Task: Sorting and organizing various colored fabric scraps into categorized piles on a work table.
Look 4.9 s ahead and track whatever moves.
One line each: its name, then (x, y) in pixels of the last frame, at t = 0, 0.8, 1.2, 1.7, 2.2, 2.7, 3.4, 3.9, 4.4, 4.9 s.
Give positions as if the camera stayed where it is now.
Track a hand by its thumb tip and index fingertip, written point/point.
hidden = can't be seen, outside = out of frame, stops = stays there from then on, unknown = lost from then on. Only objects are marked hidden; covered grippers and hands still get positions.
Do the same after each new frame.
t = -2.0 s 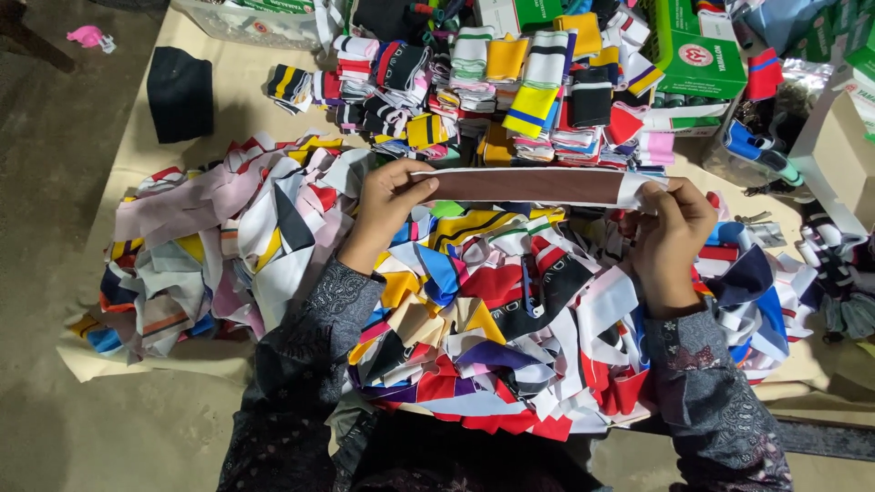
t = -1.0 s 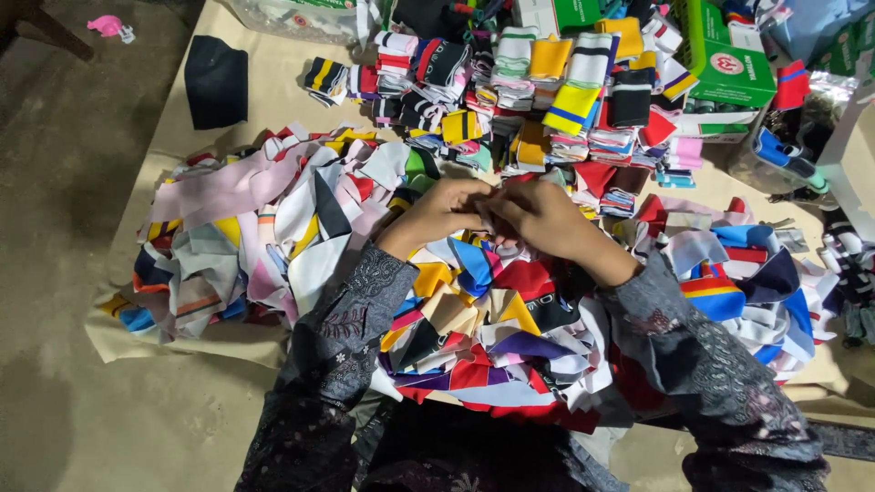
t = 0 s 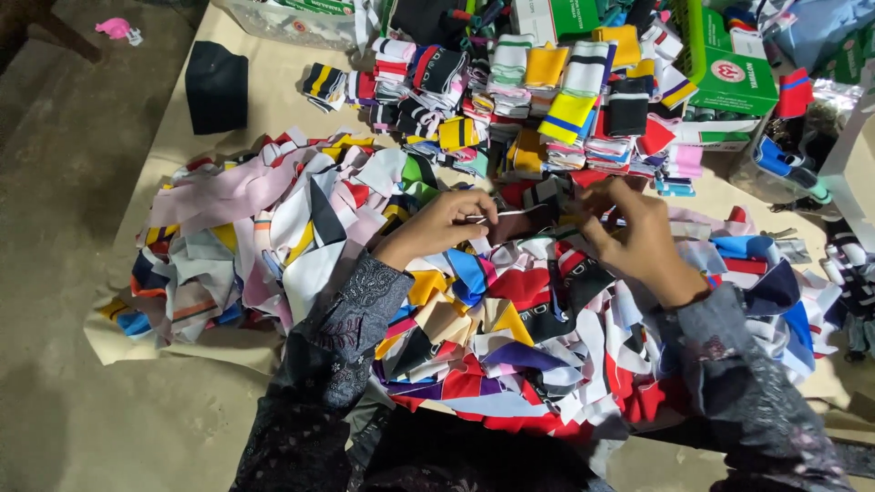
brown fabric strip with white edges: (520, 221) (515, 233) (533, 232) (538, 230) (549, 225) (511, 224) (555, 254) (554, 246) stops
left hand: (487, 230)/(498, 219) (496, 233)/(509, 243) (502, 229)/(524, 218) (507, 235)/(520, 225) (512, 236)/(528, 223) (512, 229)/(513, 240) (543, 248)/(566, 250) (538, 247)/(550, 248) (534, 248)/(545, 248) (537, 249)/(556, 240)
right hand: (582, 217)/(581, 202) (524, 246)/(515, 224) (565, 237)/(562, 225) (578, 228)/(571, 221) (600, 214)/(593, 197) (531, 255)/(510, 215) (563, 265)/(558, 239) (551, 258)/(557, 249) (562, 248)/(570, 252) (573, 249)/(572, 245)

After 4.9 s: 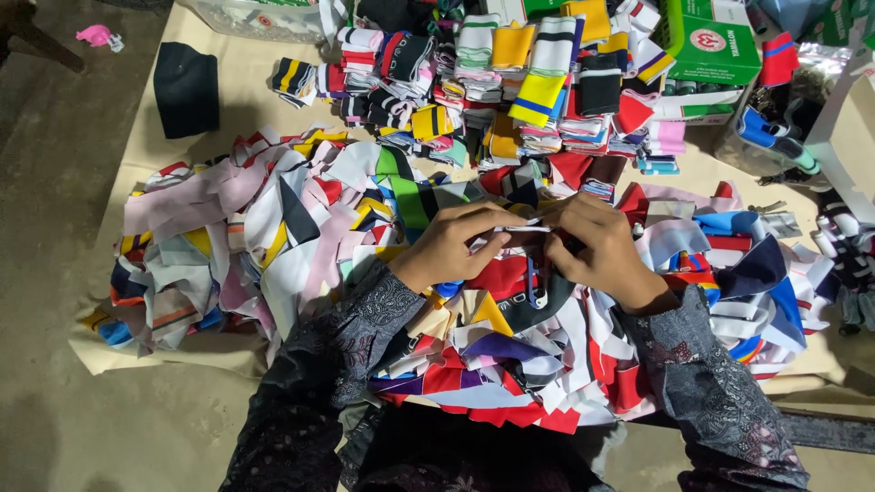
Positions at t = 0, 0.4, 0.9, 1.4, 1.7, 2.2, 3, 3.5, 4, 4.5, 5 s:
left hand: (509, 237)/(526, 227) (514, 244)/(526, 220) (496, 215)/(503, 203) (501, 230)/(505, 216) (505, 232)/(509, 219) (510, 234)/(514, 221) (511, 234)/(520, 218) (512, 233)/(523, 211) (517, 237)/(536, 205) (518, 244)/(528, 228) (515, 231)/(518, 234)
right hand: (546, 234)/(545, 231) (529, 240)/(531, 232) (568, 221)/(564, 220) (540, 240)/(543, 237) (523, 241)/(522, 237) (524, 239)/(521, 233) (525, 235)/(524, 229) (535, 230)/(530, 223) (542, 226)/(539, 218) (542, 225)/(546, 211) (529, 234)/(529, 210)

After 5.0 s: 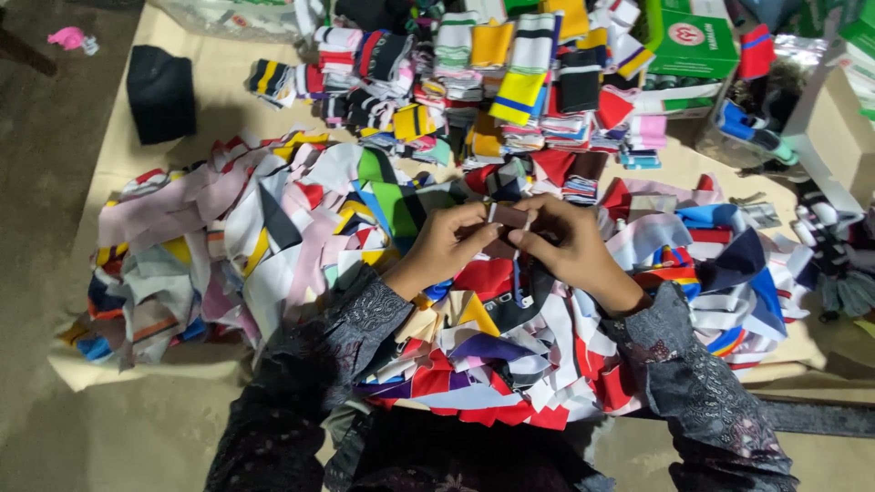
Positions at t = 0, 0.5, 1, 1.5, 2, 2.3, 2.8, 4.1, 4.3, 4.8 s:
left hand: (498, 231)/(502, 234) (511, 220)/(515, 211) (503, 227)/(505, 214) (496, 225)/(502, 211) (497, 225)/(513, 218) (502, 227)/(514, 215) stops
right hand: (511, 233)/(511, 209) (520, 224)/(519, 215) (516, 230)/(512, 215) (525, 221)/(510, 211) (523, 222)/(502, 220) (523, 219)/(498, 220) (510, 226)/(509, 214) (512, 218)/(510, 206) stops

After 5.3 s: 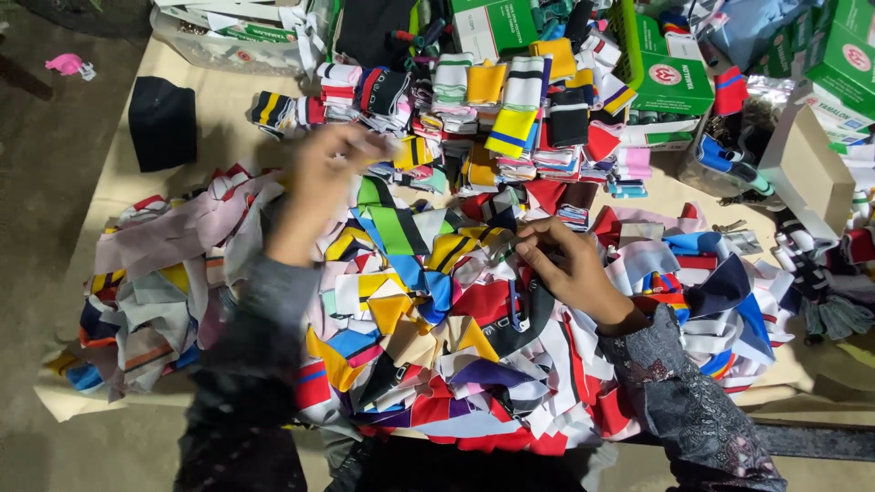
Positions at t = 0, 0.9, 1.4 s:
brown fabric strip with white edges: (375, 148) (297, 91) hidden
left hand: (371, 148)/(368, 140) (309, 92)/(293, 87) (329, 113)/(357, 84)

